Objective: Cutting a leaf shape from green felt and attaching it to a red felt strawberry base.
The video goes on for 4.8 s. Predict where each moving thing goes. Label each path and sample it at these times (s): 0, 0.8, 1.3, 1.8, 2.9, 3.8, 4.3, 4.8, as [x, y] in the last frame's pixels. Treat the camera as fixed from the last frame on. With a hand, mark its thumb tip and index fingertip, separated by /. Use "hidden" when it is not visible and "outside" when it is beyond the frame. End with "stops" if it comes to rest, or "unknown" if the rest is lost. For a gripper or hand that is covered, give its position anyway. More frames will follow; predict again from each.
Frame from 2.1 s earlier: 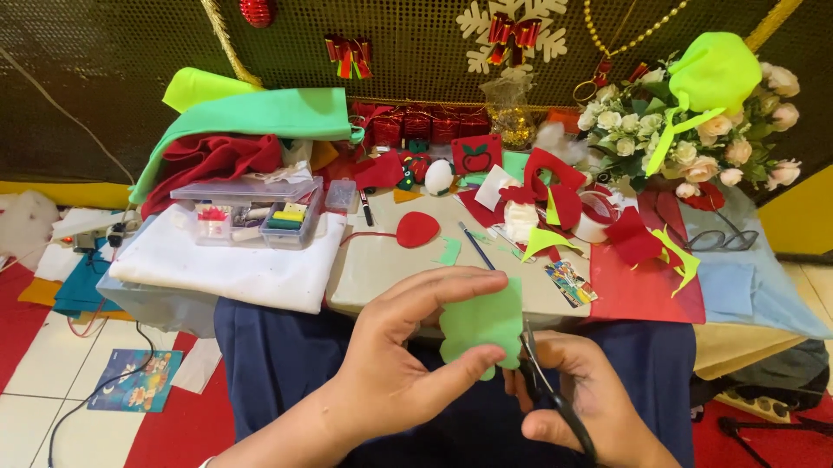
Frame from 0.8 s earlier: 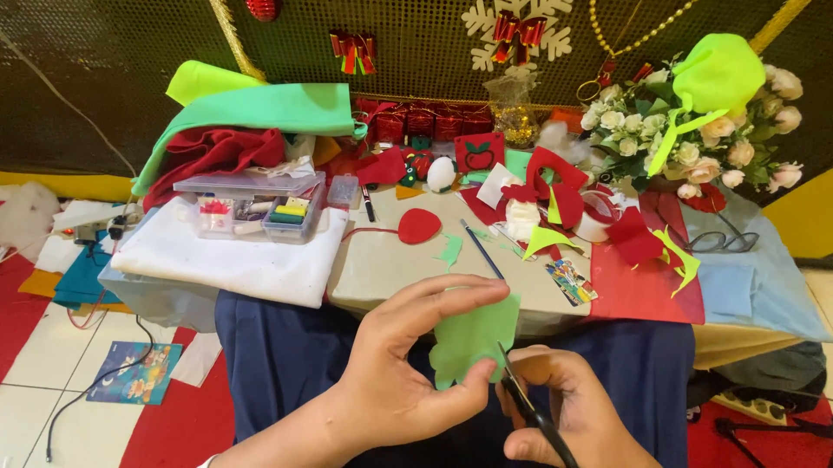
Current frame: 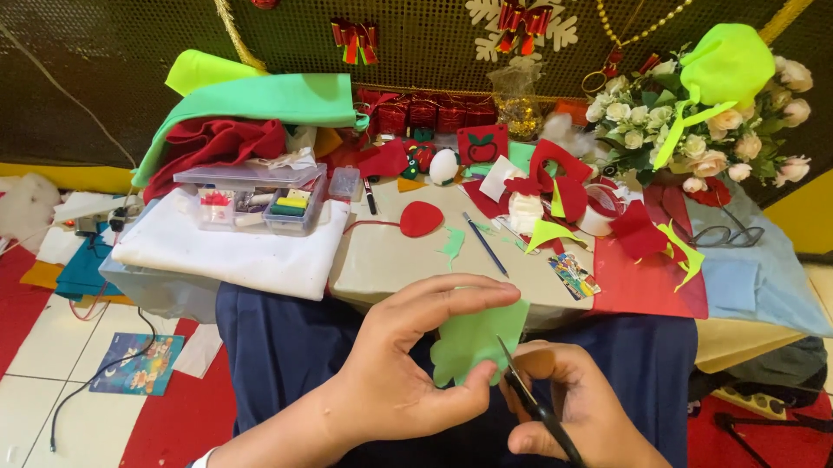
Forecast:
scalloped light green felt leaf: [478, 341] [474, 346] [477, 348] [499, 338] [501, 341] [499, 347] [494, 357] [494, 367]
black-handled scissors: [523, 391] [527, 395] [532, 395] [549, 395] [543, 386] [549, 389] stops
left hand: [485, 366]/[513, 298] [480, 374]/[513, 304] [484, 376]/[516, 306] [514, 354]/[483, 273] [509, 328]/[469, 286] [504, 330]/[466, 286] [505, 343]/[473, 286] [510, 353]/[481, 295]
right hand: [518, 441]/[521, 397] [521, 441]/[550, 416] [523, 446]/[557, 413] [540, 439]/[533, 418] [509, 410]/[520, 394] [523, 416]/[512, 385] [529, 424]/[571, 415] [531, 433]/[566, 417]

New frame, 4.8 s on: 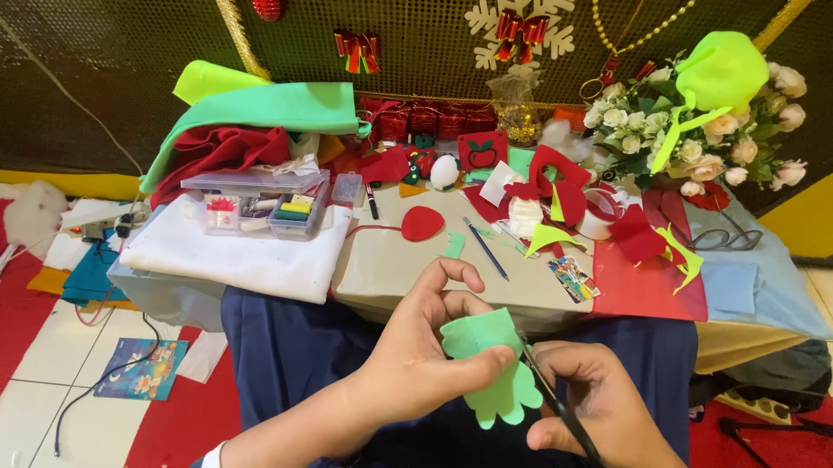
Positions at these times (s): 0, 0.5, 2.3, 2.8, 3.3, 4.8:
scalloped light green felt leaf: [491, 365] [486, 367] [531, 242] [526, 242] [563, 247] [565, 217]
black-handled scissors: [547, 387] [545, 386] [571, 276] [566, 280] [597, 287] [575, 247]
orange and dark green felt pouch: hidden hidden hidden [73, 291] [449, 221] [483, 247]
right hand: [526, 429]/[562, 415] [522, 428]/[574, 414] [565, 284]/[559, 311] [563, 286]/[556, 308] [598, 288]/[588, 316] [541, 244]/[537, 231]

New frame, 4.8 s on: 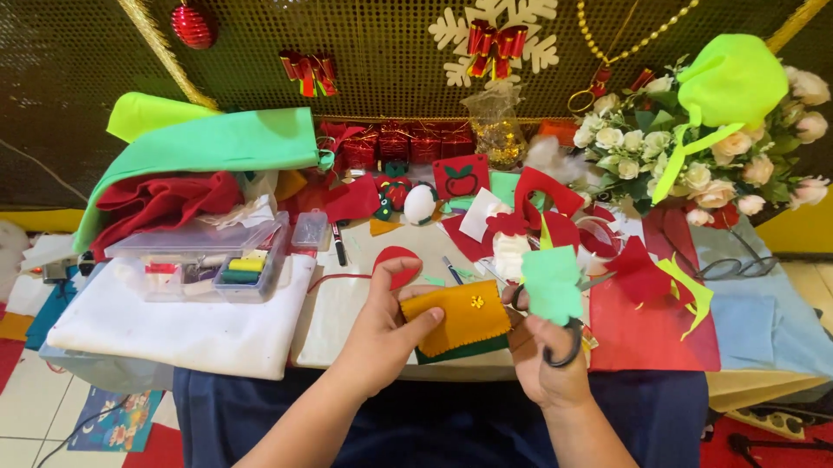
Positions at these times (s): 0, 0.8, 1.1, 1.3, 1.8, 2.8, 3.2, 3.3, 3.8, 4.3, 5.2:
scalloped light green felt leaf: [552, 283] [502, 284] [499, 283] [497, 278] [510, 276] [494, 287] [499, 282] [502, 283] [502, 278] [495, 296] outside
black-handled scissors: [565, 322] [534, 306] [537, 294] [556, 291] [549, 290] [531, 306] [535, 299] [533, 297] [527, 306] [560, 302] outside
orange and dark green felt pouch: [456, 321] [468, 336] [477, 324] [478, 319] [448, 227] [445, 142] stops
left hand: [438, 310]/[423, 270] [447, 319]/[452, 306] [477, 336]/[474, 335] [477, 323]/[468, 327] [438, 235]/[456, 228] [422, 152]/[454, 144] [427, 154]/[458, 130] [449, 181]/[465, 153] [497, 272]/[493, 244] [474, 321]/[468, 270] outside/[388, 417]
right hand: [524, 319]/[520, 298] [492, 317]/[508, 278] [503, 305]/[519, 294] [525, 303]/[526, 289] [513, 295]/[529, 286] [498, 308]/[512, 296] [502, 302]/[514, 293] [503, 297]/[518, 292] [490, 316]/[512, 297] [516, 309]/[541, 294] outside/[536, 437]

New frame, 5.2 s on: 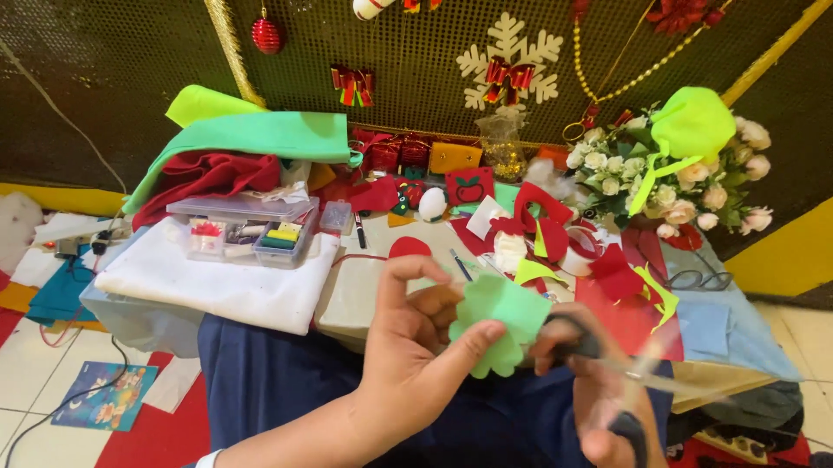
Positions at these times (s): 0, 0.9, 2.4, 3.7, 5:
scalloped light green felt leaf: [498, 324] [503, 356] [490, 368] [479, 383] [506, 383]
black-handled scissors: [622, 377] [537, 422] [539, 404] [548, 420] [539, 412]
left hand: [496, 329]/[449, 289] [501, 356]/[515, 326] [498, 369]/[511, 340] [488, 388]/[495, 331] [517, 361]/[502, 358]
right hand: [587, 428]/[547, 327] [492, 441]/[495, 411] [501, 420]/[510, 416] [518, 453]/[562, 444] [504, 441]/[510, 428]

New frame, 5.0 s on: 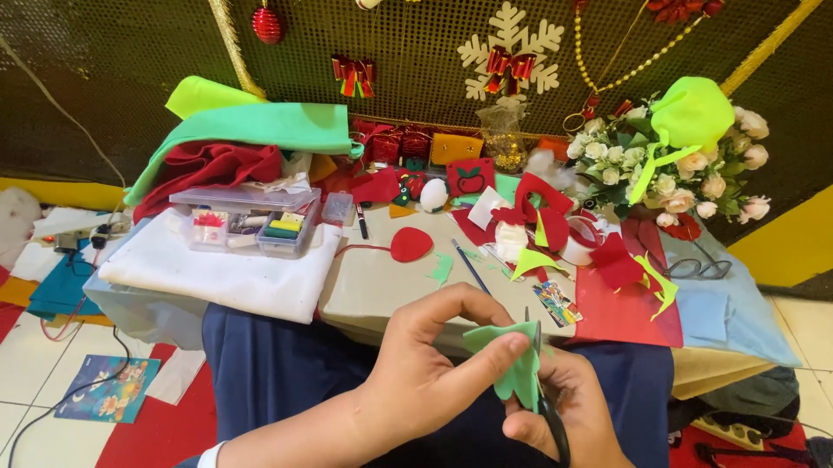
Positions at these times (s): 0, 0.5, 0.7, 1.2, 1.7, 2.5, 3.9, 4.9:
scalloped light green felt leaf: [510, 359] [513, 357] [512, 356] [509, 362] [497, 364] [484, 364] [491, 303] [490, 349]
black-handled scissors: [541, 390] [539, 383] [542, 383] [544, 390] [542, 388] [542, 384] [558, 302] [544, 355]
left hand: [520, 337]/[506, 335] [518, 340]/[497, 341] [514, 338]/[494, 341] [514, 341]/[495, 341] [513, 344]/[490, 343] [510, 335]/[490, 333] [451, 263]/[471, 236] [509, 322]/[502, 319]
right hand: [508, 417]/[513, 407] [506, 410]/[507, 399] [506, 411]/[510, 403] [516, 419]/[522, 406] [515, 418]/[520, 408] [516, 415]/[554, 418] [505, 316]/[544, 278] [505, 386]/[553, 388]

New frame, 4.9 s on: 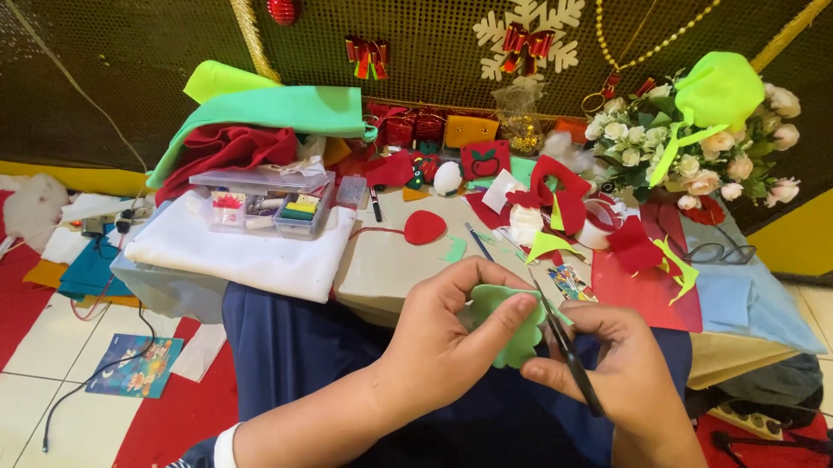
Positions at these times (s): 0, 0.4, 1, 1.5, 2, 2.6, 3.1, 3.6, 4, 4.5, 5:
scalloped light green felt leaf: [508, 325] [503, 329] [494, 337] [491, 326] [478, 236] [449, 224] [489, 234] [495, 241] [495, 235] [509, 221] [501, 218]
black-handled scissors: [561, 334] [562, 337] [588, 346] [590, 323] [521, 241] [483, 240] [484, 212] stops
red felt strawberry base: [424, 227] [424, 227] [424, 227] [424, 227] [424, 227] [424, 227] [424, 227] [424, 223] [446, 234] [452, 243] [454, 249]
left hand: [527, 298]/[520, 296] [525, 301]/[517, 302] [522, 319]/[515, 316] [515, 296]/[506, 270] [476, 234]/[459, 203] [447, 224]/[449, 203] [446, 228]/[434, 201] [421, 224]/[415, 199] [444, 220]/[439, 190] [454, 228]/[457, 208] [455, 233]/[459, 215]
right hand: [522, 364]/[569, 367] [526, 369]/[573, 372] [554, 384]/[631, 368] [554, 349]/[588, 344] [484, 249]/[512, 235] [486, 275]/[500, 249] [492, 234]/[494, 233] [491, 242]/[510, 213] [497, 234]/[506, 220] [506, 227]/[502, 232] [509, 227]/[502, 237]

